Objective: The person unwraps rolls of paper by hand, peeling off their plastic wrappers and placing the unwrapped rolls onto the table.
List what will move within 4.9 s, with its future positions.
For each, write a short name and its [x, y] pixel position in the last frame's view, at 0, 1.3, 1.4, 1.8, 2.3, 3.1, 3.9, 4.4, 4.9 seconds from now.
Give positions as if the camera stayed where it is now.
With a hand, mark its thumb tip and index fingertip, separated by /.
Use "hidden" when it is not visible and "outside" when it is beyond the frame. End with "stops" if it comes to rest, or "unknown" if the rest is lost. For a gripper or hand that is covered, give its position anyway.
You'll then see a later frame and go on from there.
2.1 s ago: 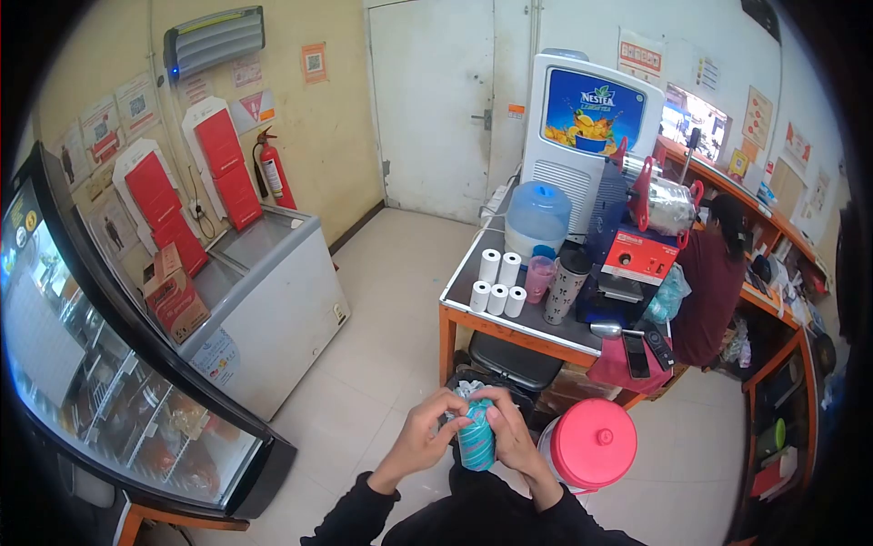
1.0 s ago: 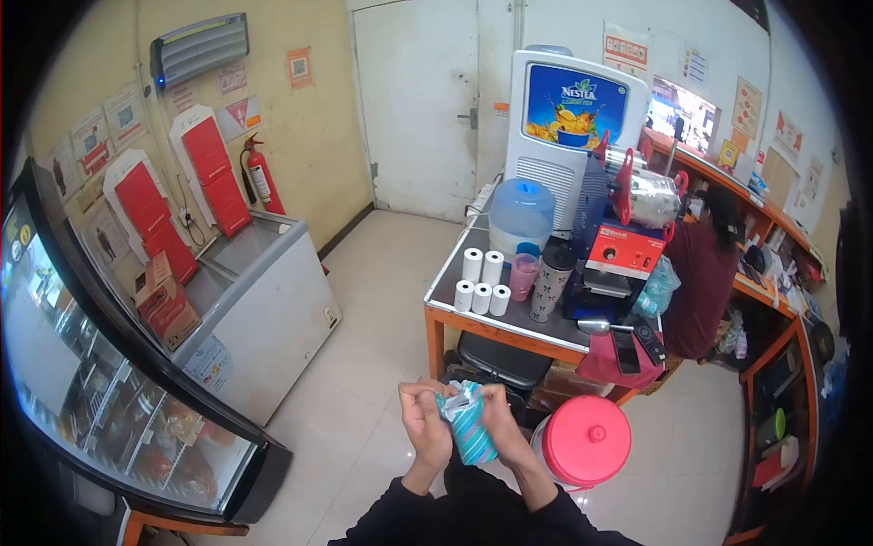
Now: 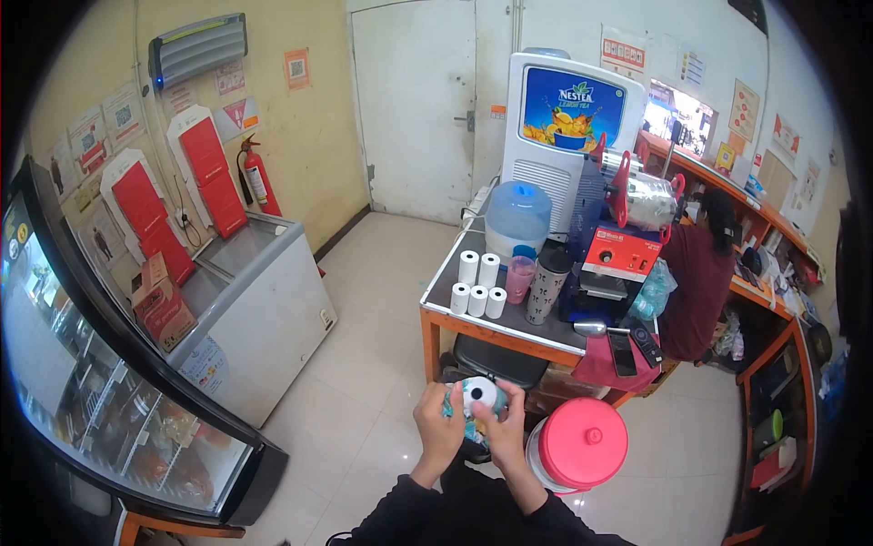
white paper roll: [479, 400] [502, 398] [501, 397] [488, 405] [498, 390] [513, 319] [499, 278] stops
teal striped plastic wrapper: [471, 414] [478, 403] [477, 402] [468, 409] [468, 403] [436, 369] [439, 389] hidden hidden
left hand: [459, 385]/[455, 396] [490, 396]/[491, 381] [488, 394]/[488, 382] [450, 376]/[460, 382] [459, 390]/[464, 393] [445, 363]/[443, 354] [425, 371]/[438, 383] [463, 381]/[465, 392] [482, 370]/[478, 377]
right hand: [482, 401]/[497, 383] [490, 403]/[503, 389] [490, 402]/[503, 389] [498, 402]/[491, 382] [516, 369]/[493, 370] [527, 303]/[518, 296] [491, 280]/[507, 264] [654, 300]/[657, 298] [655, 288]/[656, 291]

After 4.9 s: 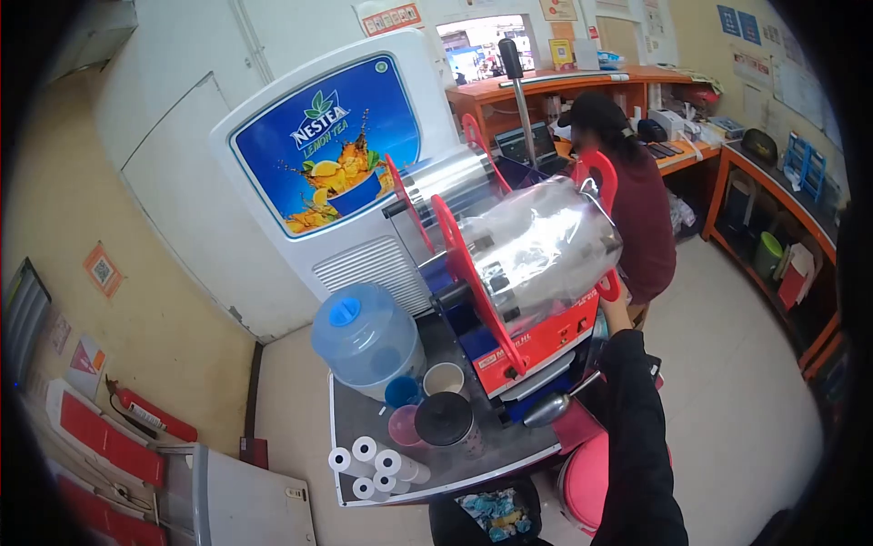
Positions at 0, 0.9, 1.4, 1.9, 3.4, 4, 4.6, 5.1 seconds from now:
white paper roll: hidden [637, 409] outside hidden hidden hidden hidden hidden
teal striped plastic wrapper: hidden [637, 409] outside hidden hidden hidden hidden hidden
left hand: [456, 521]/[458, 526] outside unknown
right hand: [593, 279]/[596, 279] [629, 415]/[651, 378] outside unknown

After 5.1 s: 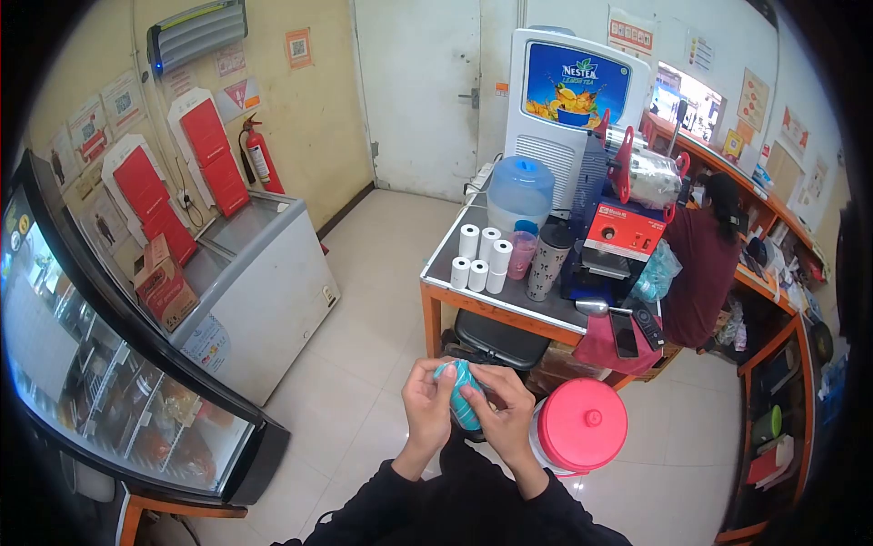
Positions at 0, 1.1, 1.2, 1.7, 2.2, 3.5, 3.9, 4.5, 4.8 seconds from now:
white paper roll: [461, 394] [458, 396] [463, 394] [461, 380] [448, 397] [437, 386] [437, 387] [455, 378] [456, 376]
teal striped plastic wrapper: [461, 394] [458, 390] [463, 387] [460, 376] [457, 381] [457, 392] [458, 387] [475, 381] [476, 378]
left hand: [450, 369]/[450, 368] [435, 385]/[436, 382] [427, 382]/[430, 381] [476, 393]/[452, 357] [420, 399]/[463, 379] [433, 382]/[435, 368] [445, 381]/[437, 365] [471, 380]/[451, 366] [471, 378]/[452, 361]
right hand: [464, 390]/[473, 368] [479, 366]/[472, 368] [488, 365]/[477, 369] [500, 360]/[489, 359] [495, 357]/[480, 365] [456, 393]/[455, 369] [465, 386]/[463, 378] [475, 390]/[479, 369] [479, 386]/[483, 369]

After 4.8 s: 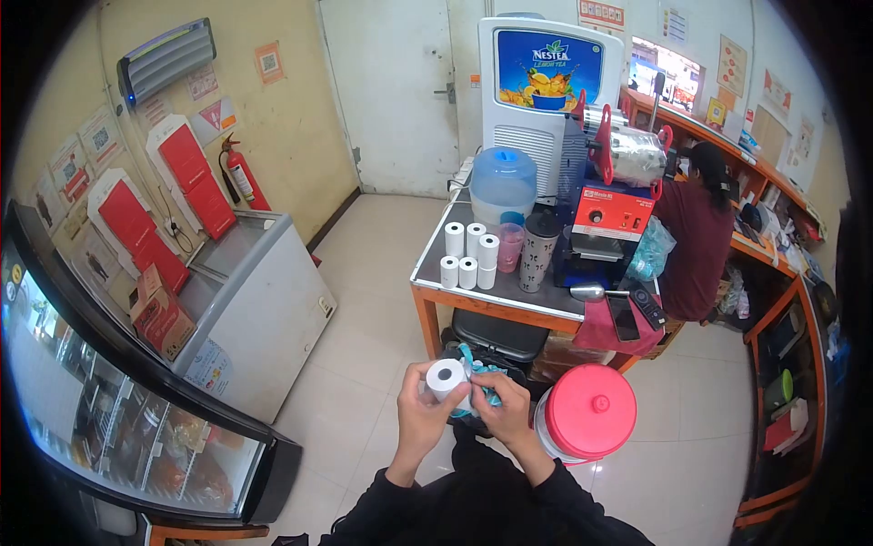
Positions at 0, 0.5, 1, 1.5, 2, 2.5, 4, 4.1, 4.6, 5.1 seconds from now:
white paper roll: [447, 382] [452, 381] [447, 388] [441, 395] [442, 306] [464, 254] stops
teal striped plastic wrapper: [469, 382] [476, 381] [471, 387] [486, 377] [497, 387] [502, 393] hidden hidden hidden hidden
paper roll in teal wrapper: hidden hidden hidden hidden hidden hidden hidden hidden [698, 247] [500, 298]
left hand: [463, 383]/[442, 367] [465, 380]/[448, 367] [446, 378]/[440, 361] [416, 377]/[446, 373] [442, 295]/[434, 291] [475, 258]/[463, 239] [474, 258]/[467, 237] [478, 254]/[468, 235] [490, 248]/[484, 231] [477, 297]/[475, 277]
right hand: [474, 389]/[476, 372] [475, 392]/[479, 375] [492, 377]/[485, 370] [489, 370]/[495, 351] [501, 376]/[494, 387] [494, 387]/[503, 389] [657, 240]/[661, 241] [659, 240]/[664, 240] [696, 248]/[698, 250] [497, 310]/[513, 287]

